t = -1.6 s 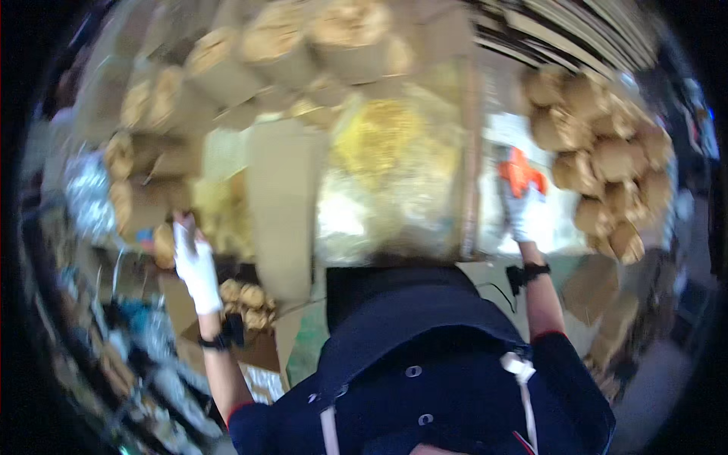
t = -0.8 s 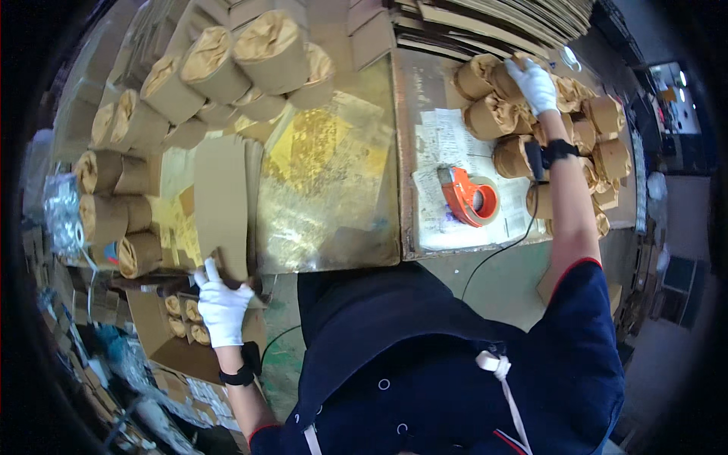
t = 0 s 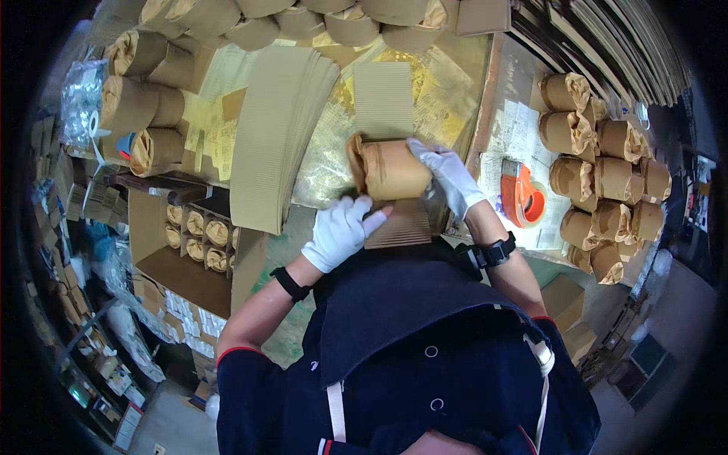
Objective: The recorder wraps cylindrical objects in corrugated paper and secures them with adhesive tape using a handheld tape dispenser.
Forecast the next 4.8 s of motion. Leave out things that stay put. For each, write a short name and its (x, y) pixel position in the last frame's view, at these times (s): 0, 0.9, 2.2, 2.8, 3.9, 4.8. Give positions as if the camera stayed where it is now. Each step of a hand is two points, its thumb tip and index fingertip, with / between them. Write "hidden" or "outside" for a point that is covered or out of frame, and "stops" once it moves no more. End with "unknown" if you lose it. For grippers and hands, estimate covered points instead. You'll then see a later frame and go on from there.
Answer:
orange tape dispenser: (522, 196) (522, 196) (445, 208) (517, 166) (524, 168) (530, 172)
paper-wrapped cylinder: (390, 168) (408, 152) (415, 147) (349, 191) (121, 159) (121, 159)
paper-wrapped cylinder: (654, 180) (654, 180) (654, 180) (654, 180) (654, 180) (642, 218)
corrugated paper strip: (384, 119) (411, 148) (420, 146) (365, 185) (125, 159) (125, 159)
left hand: (374, 217)/(384, 202) (397, 181)/(408, 164) (415, 173)/(415, 117) (330, 201)/(336, 196) (274, 195)/(236, 158) (263, 163)/(235, 144)
right hand: (409, 148)/(407, 154) (448, 116)/(441, 112) (447, 200)/(451, 231) (512, 182)/(517, 172) (521, 179)/(532, 180) (649, 204)/(652, 204)

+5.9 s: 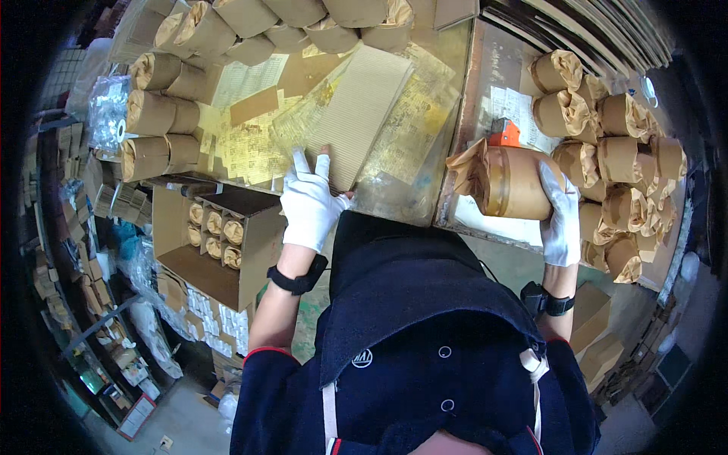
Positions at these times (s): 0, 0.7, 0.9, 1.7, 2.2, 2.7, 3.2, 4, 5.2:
orange tape dispenser: (504, 134) (504, 134) (504, 134) (499, 154) (491, 188) (486, 199) (490, 154) (484, 86) (517, 83)
stack of corrugated paper strips: (356, 119) (340, 137) stops
paper-wrapped cylinder: (506, 182) (406, 183) (414, 160) (427, 162) (430, 163) (428, 156) (412, 205) (211, 93) (230, 76)
corrugated paper strip: hidden (402, 134) (410, 140) (426, 158) (432, 161) (434, 156) (419, 205) (222, 92) (238, 79)
left hand: (348, 197)/(321, 150) (406, 225)/(404, 205) (406, 151)/(407, 142) (429, 199)/(444, 173) (430, 194)/(411, 134) (425, 190)/(420, 130) (385, 227)/(376, 189) (193, 110)/(204, 111) (346, 220)/(362, 200)
right hand: (543, 172)/(538, 159) (430, 163)/(434, 163) (425, 112)/(446, 109) (491, 142)/(509, 152) (506, 187)/(503, 199) (487, 197)/(491, 211) (487, 156)/(494, 165) (479, 103)/(500, 97) (634, 151)/(638, 154)

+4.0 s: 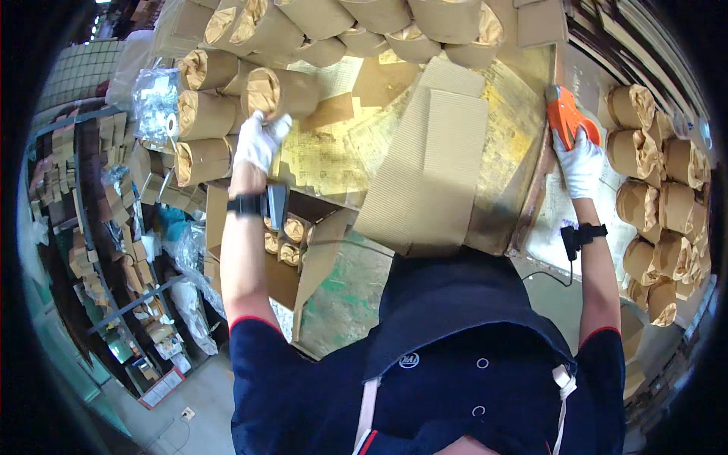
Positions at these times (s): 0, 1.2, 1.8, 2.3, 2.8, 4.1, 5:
orange tape dispenser: (569, 119) (606, 130) (606, 130) (606, 130) (606, 130) (606, 130) (628, 261)
paper-wrapped cylinder: (279, 93) (286, 79) stops
paper-wrapped cylinder: (678, 208) (678, 208) (669, 202) (669, 196) (604, 227) (585, 227) (579, 222)
corrugated paper strip: hidden hidden hidden (572, 206) (568, 206) (589, 227) (579, 223)
left hand: (257, 109)/(269, 110) (419, 238)/(438, 221) (429, 233)/(445, 221) (532, 270)/(555, 248) (527, 264)/(542, 258) (571, 253)/(586, 231) (572, 253)/(566, 195)
right hand: (559, 131)/(579, 127) (691, 207)/(693, 209) (677, 184)/(688, 189) (671, 182)/(683, 174) (634, 222)/(625, 207) (593, 154)/(588, 150) (635, 267)/(622, 265)

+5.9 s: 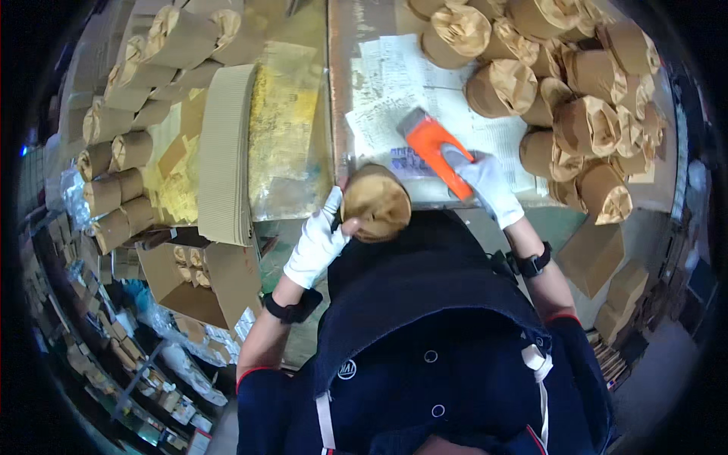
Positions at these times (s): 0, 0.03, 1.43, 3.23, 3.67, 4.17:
orange tape dispenser: (437, 151) (429, 138) (363, 30) stops
stack of corrugated paper strips: (226, 154) (226, 154) (281, 147) (298, 134) stops
paper-wrapped cylinder: (375, 204) (376, 206) (147, 142) stops
paper-wrapped cylinder: (603, 191) (603, 191) (603, 191) (401, 135) (390, 132) (398, 143)
corrugated paper strip: (375, 188) (375, 186) (153, 141) stops
corrugated paper strip: hidden hidden hidden (389, 114) (388, 129) (397, 141)
left hand: (366, 226)/(352, 185) (360, 227)/(346, 192) (277, 191)/(251, 170) (376, 131)/(374, 116) (366, 126)/(363, 111) (376, 134)/(375, 123)
right hand: (440, 158)/(448, 171) (431, 146)/(441, 156) (363, 59)/(378, 41) (407, 91)/(413, 88) (414, 96)/(415, 101) (424, 123)/(435, 109)

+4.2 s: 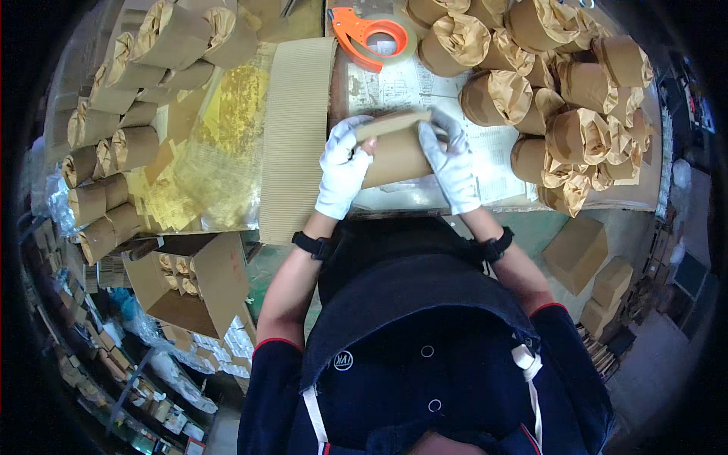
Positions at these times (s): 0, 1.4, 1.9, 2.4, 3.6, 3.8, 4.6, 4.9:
orange tape dispenser: (371, 39) (357, 36) (451, 168) (456, 190) (340, 24) (357, 12) (350, 16) (350, 16)
paper-wrapped cylinder: (395, 150) (406, 146) (395, 144) (407, 148) (150, 193) (120, 177) (123, 186) (123, 186)
paper-wrapped cylinder: (497, 98) (497, 98) (497, 98) (497, 98) (497, 98) (497, 98) (496, 98) (470, 125)
corrugated paper strip: (395, 148) (407, 144) (394, 142) (409, 147) (160, 187) (129, 175) (129, 185) (129, 185)
left hand: (374, 141)/(373, 130) (418, 181)/(383, 123) (411, 179)/(379, 120) (406, 167)/(392, 103) (146, 213)/(159, 206) (141, 174)/(133, 179) (303, 209)/(263, 176) (409, 207)/(375, 176)
right hand: (423, 131)/(433, 117) (361, 67)/(382, 42) (490, 168)/(477, 172) (456, 191)/(467, 208) (352, 46)/(387, 32) (368, 36)/(392, 29) (482, 106)/(500, 101) (498, 103)/(487, 92)

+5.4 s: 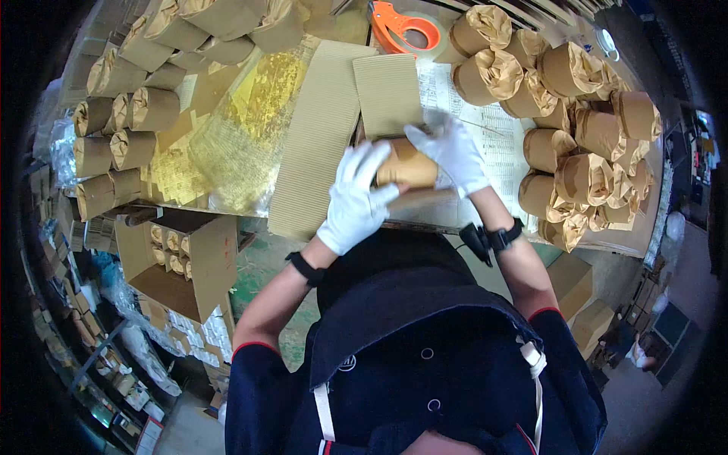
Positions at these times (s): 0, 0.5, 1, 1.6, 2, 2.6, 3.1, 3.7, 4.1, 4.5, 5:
orange tape dispenser: (405, 31) (405, 31) (394, 27) (456, 187) (459, 206) (465, 167) (440, 83) (413, 44) stops
paper-wrapped cylinder: (406, 165) (392, 137) (420, 149) (416, 148) (425, 150) (378, 210) (150, 177) (134, 190) stops
paper-wrapped cylinder: (487, 76) (487, 76) (487, 76) (487, 76) (487, 76) (487, 76) (487, 76) (471, 74) (487, 80) (421, 173) (483, 168)
corrugated paper strip: (392, 119) (392, 134) (423, 148) (416, 146) (427, 149) (373, 195) (162, 170) (142, 188) stops
corrugated paper strip: hidden hidden hidden hidden hidden hidden hidden hidden (349, 118) (367, 166) (403, 147)
left hand: (395, 189)/(395, 177) (378, 139)/(375, 108) (420, 186)/(404, 125) (418, 186)/(403, 126) (411, 178)/(413, 115) (356, 209)/(350, 183) (160, 190)/(165, 192) (329, 212)/(290, 167) (373, 206)/(337, 163) (382, 225)/(399, 216) (395, 230)/(408, 222)
right hand: (411, 124)/(433, 113) (415, 98)/(418, 105) (396, 51)/(415, 38) (473, 186)/(475, 205) (466, 206)/(466, 226) (477, 160)/(473, 178) (443, 88)/(451, 96) (450, 55)/(481, 58) (479, 80)/(486, 77) (442, 148)/(432, 144) (520, 150)/(506, 141)

